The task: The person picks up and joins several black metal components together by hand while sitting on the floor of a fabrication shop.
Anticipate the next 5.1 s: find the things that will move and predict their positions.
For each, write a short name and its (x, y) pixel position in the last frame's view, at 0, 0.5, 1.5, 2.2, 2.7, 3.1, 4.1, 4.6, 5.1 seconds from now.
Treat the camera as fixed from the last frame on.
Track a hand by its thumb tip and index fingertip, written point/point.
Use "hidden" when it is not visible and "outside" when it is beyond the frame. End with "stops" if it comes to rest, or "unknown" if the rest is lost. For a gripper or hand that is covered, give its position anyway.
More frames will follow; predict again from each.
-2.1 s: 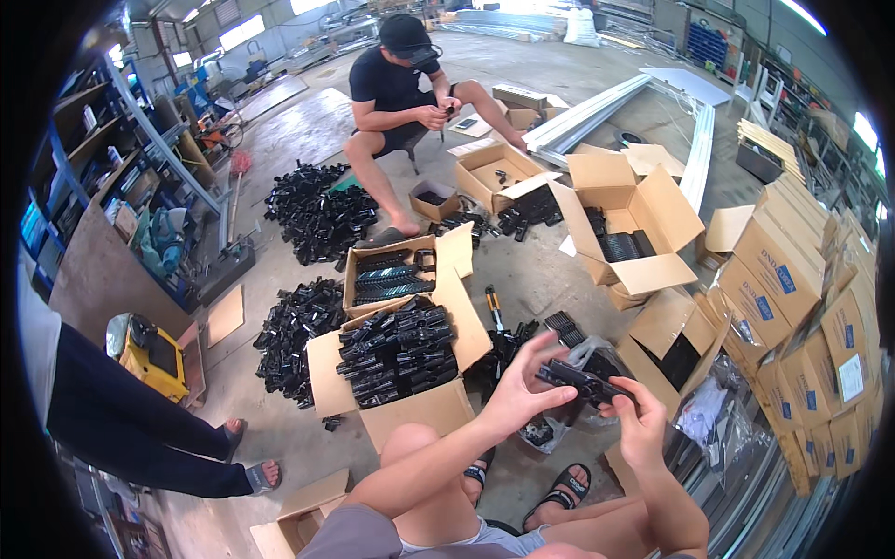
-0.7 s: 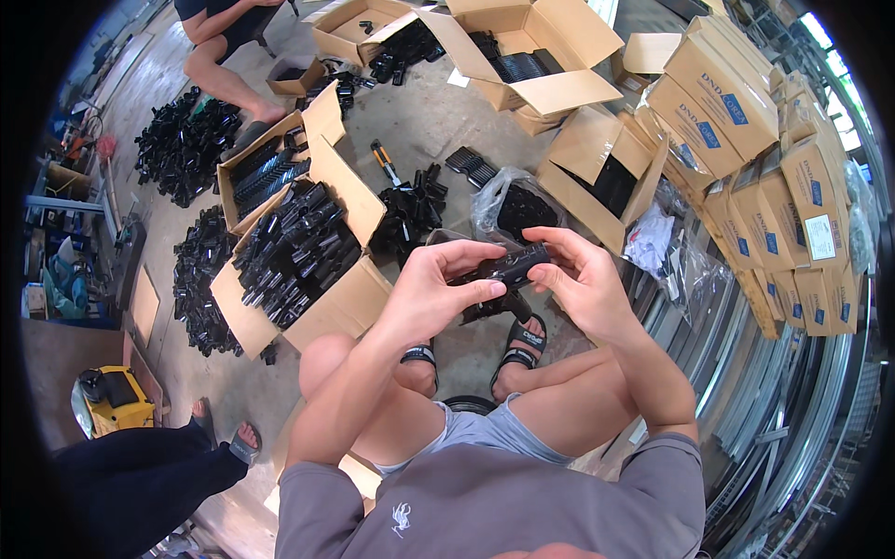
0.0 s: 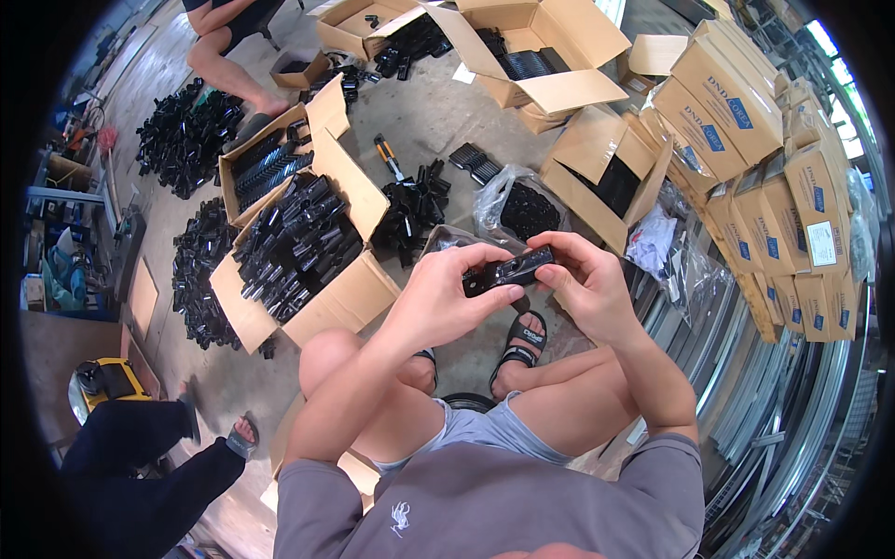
black metal pipe joint: (509, 273) (509, 268) (443, 214) (431, 203) (471, 217) (482, 242) (492, 240) (495, 253) (443, 226)
left hand: (515, 295)/(507, 263) (517, 292)/(506, 252) (451, 231)/(440, 192) (441, 221)/(428, 189) (471, 238)/(462, 203) (492, 258)/(488, 220) (500, 258)/(497, 215) (495, 245)/(502, 221) (431, 187)/(461, 184)
right hand: (539, 270)/(535, 245) (539, 266)/(532, 237) (548, 211)/(546, 215) (540, 214)/(543, 211) (512, 194)/(510, 178) (504, 237)/(499, 227) (521, 244)/(514, 212) (530, 220)/(520, 198) (467, 274)/(469, 266)

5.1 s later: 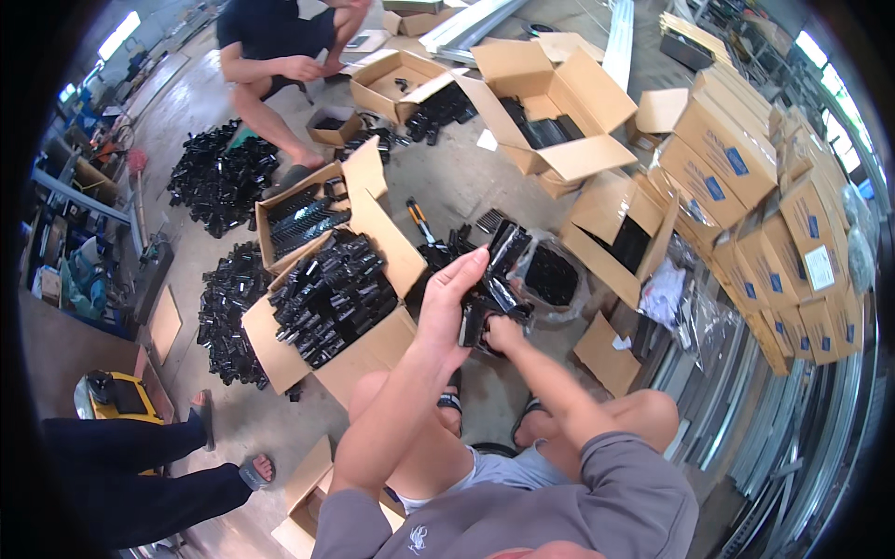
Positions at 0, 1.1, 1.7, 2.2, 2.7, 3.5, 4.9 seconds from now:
black metal pipe joint: (489, 284) (484, 268) (500, 266) (497, 266) (492, 257) (494, 259) (492, 265)
left hand: (482, 249)/(504, 248) (465, 249)/(475, 231) (497, 267)/(492, 237) (496, 269)/(485, 238) (490, 264)/(478, 236) (493, 267)/(477, 237) (482, 266)/(475, 239)
right hand: (493, 332)/(496, 324) (518, 271)/(517, 259) (531, 282)/(527, 267) (519, 277)/(514, 262) (514, 272)/(507, 259) (514, 268)/(509, 261) (510, 273)/(503, 266)

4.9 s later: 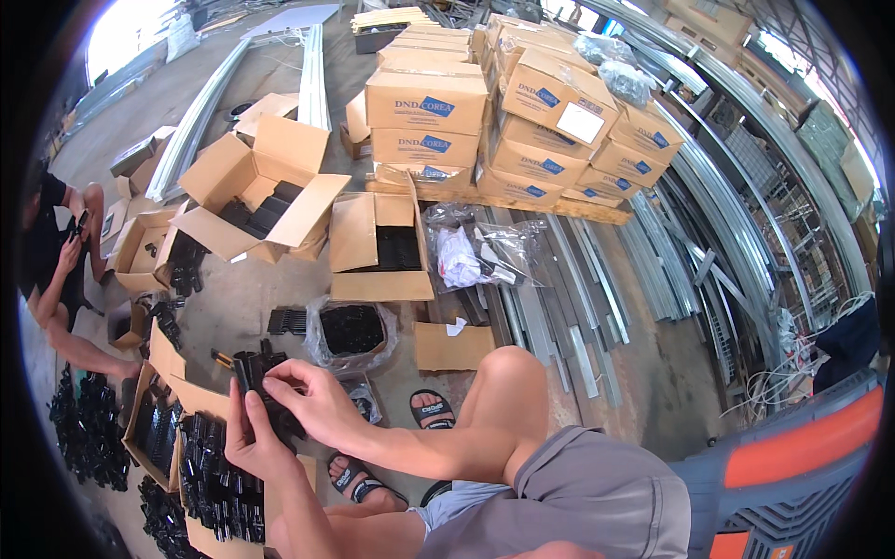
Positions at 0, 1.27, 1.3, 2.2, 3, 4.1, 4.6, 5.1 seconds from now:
black metal pipe joint: (256, 387) (275, 398) (276, 396) (292, 381) (278, 380) (270, 382) (269, 381) (303, 376)
left hand: (249, 394)/(232, 376) (245, 385)/(263, 371) (247, 383)/(267, 369) (276, 377)/(277, 357) (280, 387)/(256, 374) (270, 393)/(250, 378) (270, 394)/(249, 378) (300, 385)/(281, 367)
right hand: (268, 384)/(266, 380) (301, 325)/(298, 318) (299, 325)/(295, 316) (308, 348)/(302, 336) (291, 370)/(292, 366) (285, 381)/(283, 370) (281, 376)/(278, 367) (277, 350)/(285, 332)

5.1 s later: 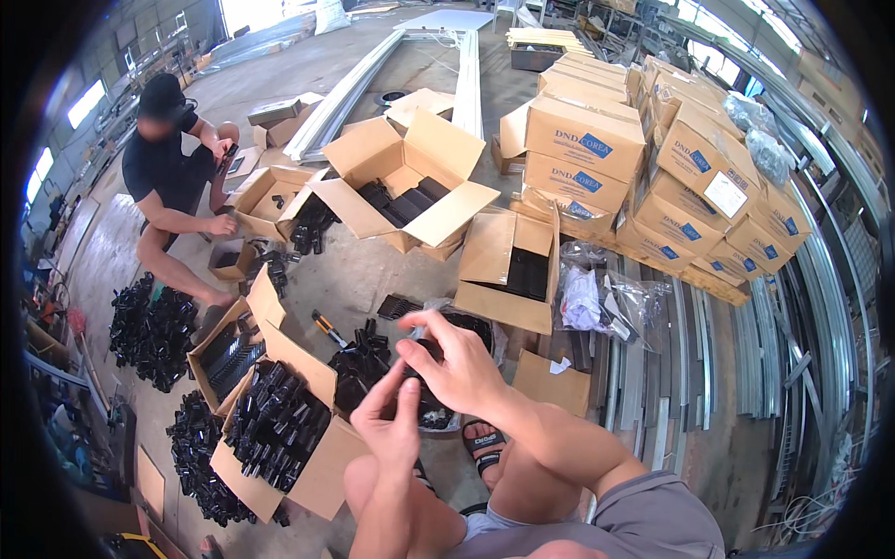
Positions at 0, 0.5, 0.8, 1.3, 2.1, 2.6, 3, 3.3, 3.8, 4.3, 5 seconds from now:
black metal pipe joint: (417, 375) (448, 377) (443, 382) (441, 389) (444, 394) (438, 389) (435, 385) (359, 367) (345, 383) (348, 378) (279, 339)
left hand: (409, 381)/(395, 358) (420, 389)/(463, 402) (411, 389)/(465, 406) (417, 393)/(460, 407) (441, 410)/(458, 410) (435, 404)/(450, 398) (426, 404)/(449, 399) (356, 393)/(380, 377) (348, 406)/(368, 391) (366, 401)/(373, 376) (292, 342)/(303, 324)
right hand: (403, 345)/(413, 329) (455, 309)/(450, 334) (452, 309)/(446, 339) (440, 313)/(442, 344) (438, 340)/(440, 350) (427, 337)/(441, 345) (428, 326)/(434, 332) (471, 318)/(475, 323) (474, 347)/(469, 344) (475, 344)/(473, 339) (434, 317)/(431, 317)

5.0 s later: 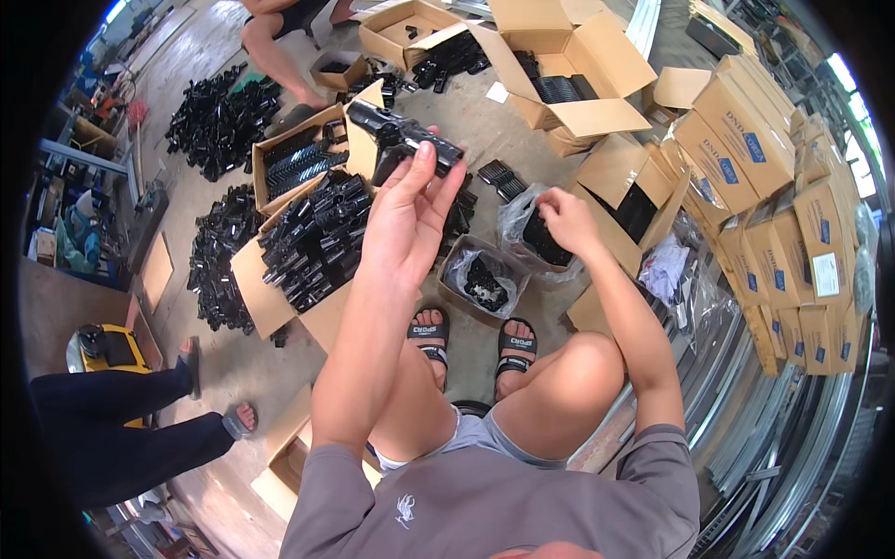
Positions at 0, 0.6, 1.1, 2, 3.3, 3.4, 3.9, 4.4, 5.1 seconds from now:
black metal pipe joint: (403, 140) (341, 169) (363, 165) (403, 156) (490, 183) (485, 189) (479, 197) (471, 190) (462, 173)
small plastic-lined box of nuts: (484, 278) (478, 280) (483, 299) stops
left hand: (421, 147)/(436, 137) (360, 180)/(370, 170) (384, 185)/(387, 180) (427, 181)/(433, 167) (525, 226)/(517, 197) (528, 231)/(516, 195) (530, 243)/(511, 183) (525, 238)/(509, 184) (500, 202)/(500, 180)
right hand: (546, 201)/(542, 200) (469, 241)/(476, 244) (464, 262)/(464, 261) (500, 216)/(498, 200) (534, 197)/(534, 185) (536, 200)/(536, 189) (539, 209)/(543, 197) (535, 209)/(540, 199) (511, 221)/(512, 175)

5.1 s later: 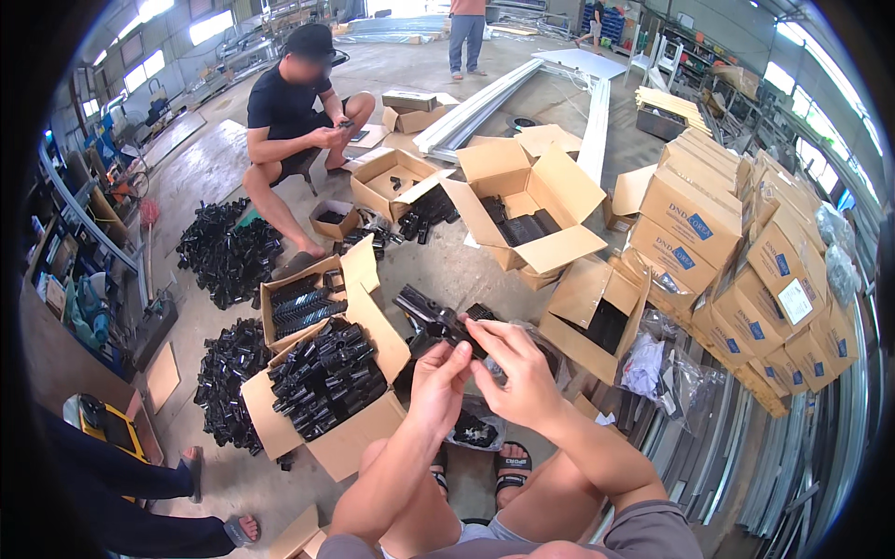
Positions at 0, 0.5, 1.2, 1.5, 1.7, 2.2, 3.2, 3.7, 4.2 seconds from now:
black metal pipe joint: (441, 324) (464, 342) (472, 377) (479, 368) (478, 366) (454, 344) (484, 349) (482, 347) (464, 345)
left hand: (472, 344)/(472, 326) (481, 351)/(497, 354) (475, 350)/(492, 365) (477, 344)/(485, 358) (476, 343)/(482, 358) (442, 320)/(460, 331) (478, 329)/(492, 339) (473, 328)/(487, 338) (457, 327)/(470, 338)
right hand: (480, 358)/(477, 324) (483, 342)/(487, 319) (497, 349)/(487, 353) (500, 343)/(492, 344) (500, 338)/(496, 330) (487, 414)/(488, 409) (477, 437)/(480, 431) (475, 438)/(475, 434) (483, 370)/(484, 369)

